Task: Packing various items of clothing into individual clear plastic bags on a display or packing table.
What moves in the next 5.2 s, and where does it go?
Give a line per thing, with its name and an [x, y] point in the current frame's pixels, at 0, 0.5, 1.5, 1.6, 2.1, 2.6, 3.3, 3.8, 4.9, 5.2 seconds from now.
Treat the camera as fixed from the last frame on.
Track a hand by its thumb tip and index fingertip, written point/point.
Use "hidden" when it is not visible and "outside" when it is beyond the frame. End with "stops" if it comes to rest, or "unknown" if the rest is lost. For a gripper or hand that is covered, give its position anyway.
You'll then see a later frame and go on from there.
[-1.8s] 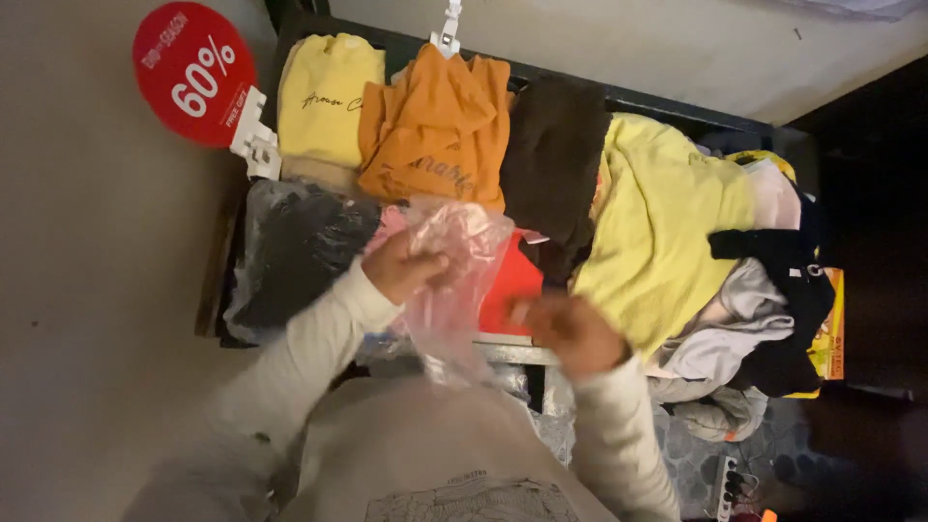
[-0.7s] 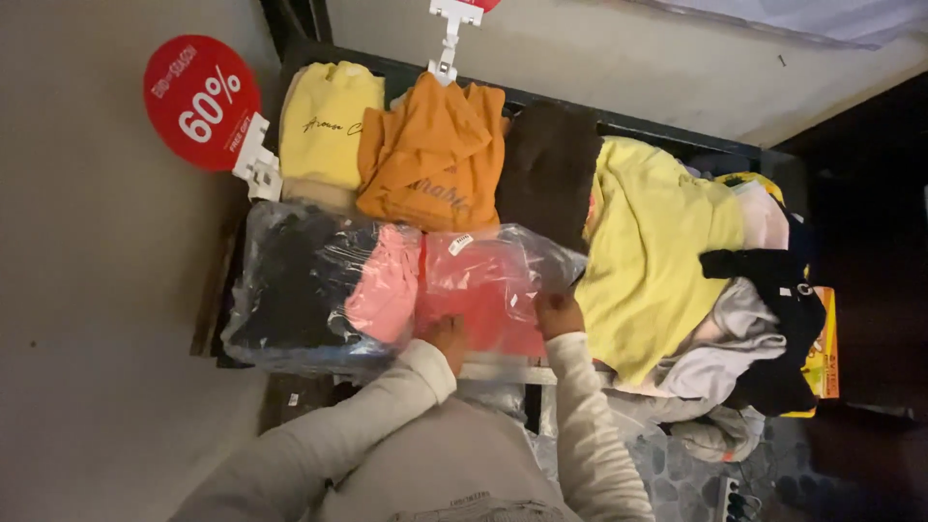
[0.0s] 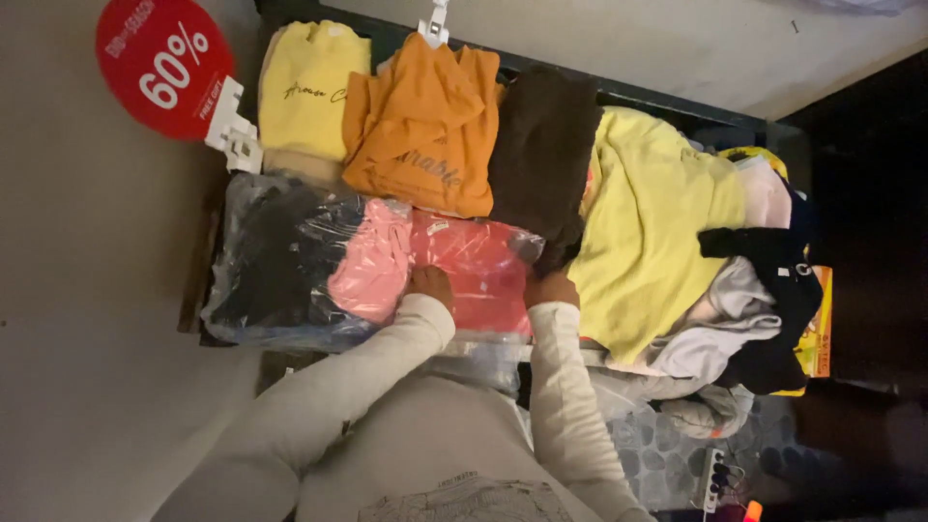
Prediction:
clear plastic bag: [476, 278] [480, 261] [475, 261] [478, 263] [482, 274] [483, 257] [483, 257] [442, 257] [501, 274] [545, 281]
dark brown folded garment: [544, 151] [544, 151] [544, 151] [544, 151] [545, 147] [547, 186] [491, 275] [485, 275] [556, 328] [514, 355]
left hand: [450, 293]/[440, 273] [462, 291]/[442, 241] [459, 302]/[451, 255] [459, 301]/[451, 257] [469, 281]/[475, 252] [484, 222]/[474, 217] [467, 301]/[459, 280] [442, 354]/[441, 325] [454, 271]/[457, 263] [458, 269]/[472, 263]
right hand: [528, 274]/[537, 289] [468, 268]/[490, 234] [467, 289]/[492, 251] [467, 288]/[490, 250] [500, 234]/[522, 178] [559, 251]/[563, 211] [472, 275]/[505, 276] [444, 283]/[489, 267] [552, 326]/[543, 289] [494, 343]/[494, 297]

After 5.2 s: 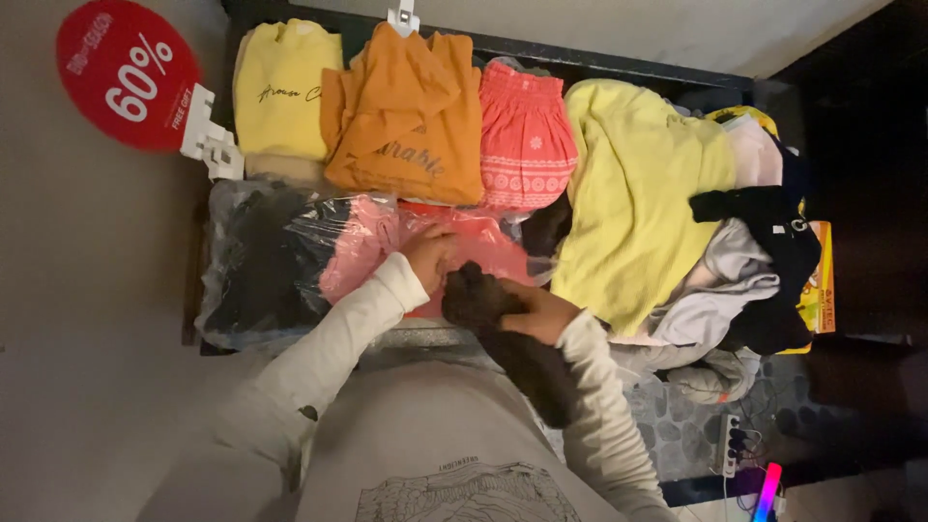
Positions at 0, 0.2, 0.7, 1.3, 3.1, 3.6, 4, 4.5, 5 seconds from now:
clear plastic bag: [476, 249] hidden hidden [446, 253] [481, 244] [472, 266] [461, 266] stops
dark brown folded garment: [510, 336] [502, 325] [494, 316] [464, 290] [465, 259] stops
left hand: [450, 258]/[464, 250] [484, 274]/[489, 270] [455, 307]/[482, 280] [431, 314]/[443, 263] [448, 309]/[445, 278] [439, 334]/[437, 325] [409, 296]/[474, 310] [443, 315]/[434, 308] [438, 315]/[431, 313]
right hand: [491, 327]/[489, 281] [491, 290]/[515, 265] [492, 280]/[491, 268] [463, 307]/[459, 280] [458, 293]/[459, 258] [470, 273]/[467, 235] [495, 294]/[487, 304] [476, 288]/[476, 255] [477, 282]/[471, 271]

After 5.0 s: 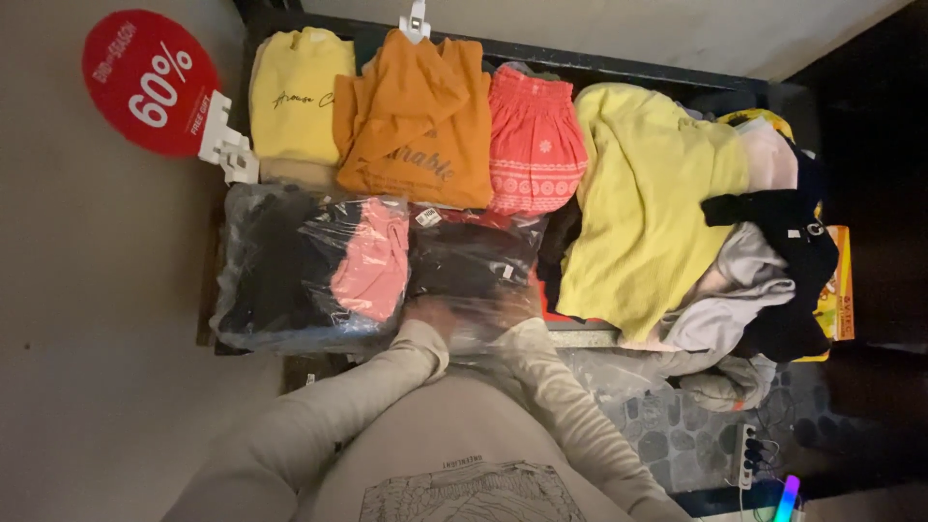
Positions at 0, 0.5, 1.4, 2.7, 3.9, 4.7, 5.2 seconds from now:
left hand: [449, 319]/[442, 317] [441, 320]/[441, 312] [458, 369]/[460, 365] [449, 307]/[449, 256] [492, 292]/[470, 255] [464, 293]/[458, 257] [465, 324]/[449, 250]
right hand: [488, 286]/[482, 275] [477, 329]/[472, 317] [467, 356]/[466, 334] [451, 308]/[475, 253] [538, 241]/[516, 247] [488, 282]/[501, 257] [455, 283]/[478, 234]

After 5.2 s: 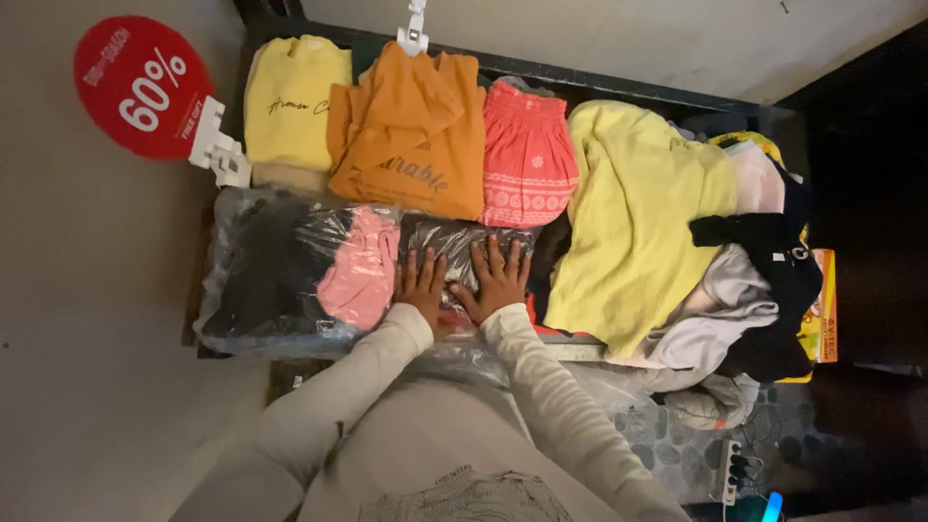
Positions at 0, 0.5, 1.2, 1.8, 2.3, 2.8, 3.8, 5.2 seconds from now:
left hand: [457, 334]/[445, 261] [456, 332]/[453, 271] [434, 352]/[435, 342] [445, 337]/[423, 317] [426, 276]/[418, 264] [399, 269]/[402, 257] [461, 286]/[438, 247] [419, 249]/[411, 231]
right hand: [449, 294]/[474, 246] [452, 289]/[474, 242] [478, 312]/[472, 305] [483, 393]/[477, 325] [500, 315]/[492, 313] [543, 273]/[539, 279] [518, 259]/[538, 252] [489, 267]/[483, 243]

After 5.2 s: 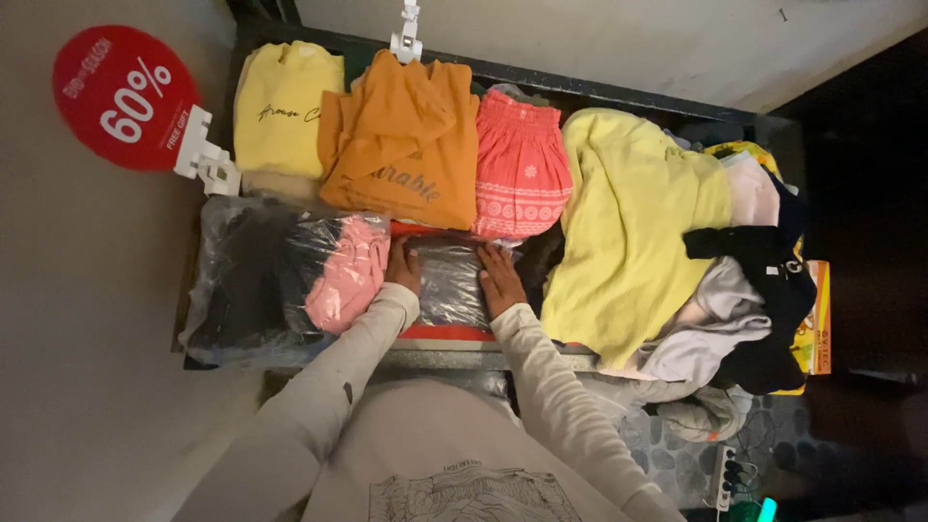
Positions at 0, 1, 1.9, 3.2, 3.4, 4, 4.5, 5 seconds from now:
clear plastic bag: [452, 281] [460, 284] [461, 291] [441, 284] [440, 282] [444, 284] [374, 262] [282, 286]
dark brown folded garment: [452, 281] [460, 284] [461, 291] [441, 284] [440, 282] [444, 284] [374, 262] [282, 286]
left hand: [414, 254]/[406, 235] [439, 265]/[435, 238] [465, 348]/[465, 286] [440, 291]/[427, 257] [438, 293]/[427, 260] [451, 303]/[415, 274] [384, 288]/[347, 248] [282, 285]/[247, 287]
right hand: [484, 274]/[478, 249] [498, 276]/[488, 254] [522, 313]/[512, 303] [447, 308]/[454, 276] [447, 305]/[449, 278] [471, 308]/[500, 285] [408, 300]/[432, 255] [340, 274]/[317, 235]

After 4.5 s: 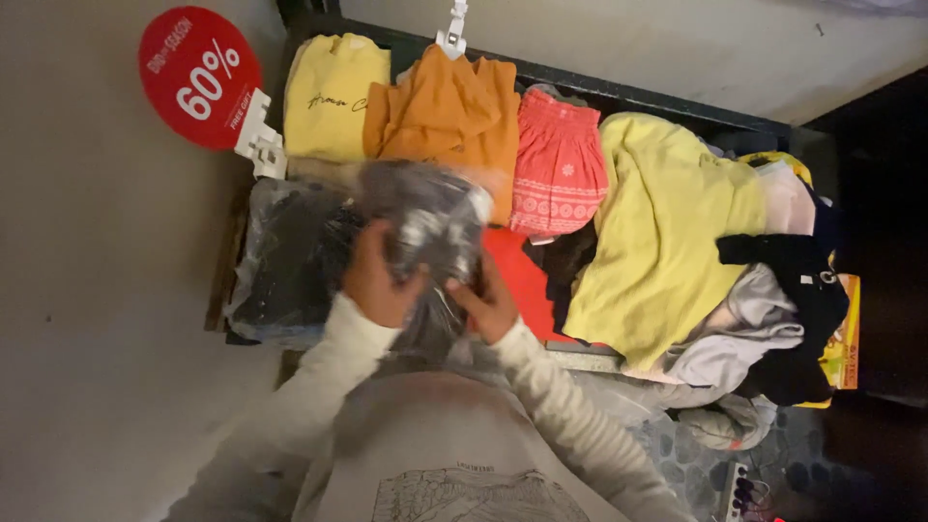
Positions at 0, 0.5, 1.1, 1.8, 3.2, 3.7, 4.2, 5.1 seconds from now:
clear plastic bag: [423, 239] [339, 256] [335, 254] [342, 246] stops
dark brown folded garment: [423, 239] [339, 256] [335, 254] [342, 246] stops
left hand: [425, 269]/[393, 228] [334, 258]/[300, 257] [324, 242]/[302, 204] [322, 237]/[307, 209] [379, 280]/[362, 240] [376, 279]/[358, 240] [374, 276]/[364, 244] [473, 331]/[469, 337]
right hand: [448, 281]/[470, 241] [385, 252]/[366, 213] [364, 277]/[377, 224] [363, 277]/[374, 226] [449, 359]/[452, 356] [455, 377]/[454, 370] [468, 369]/[466, 362] [544, 319]/[531, 321]

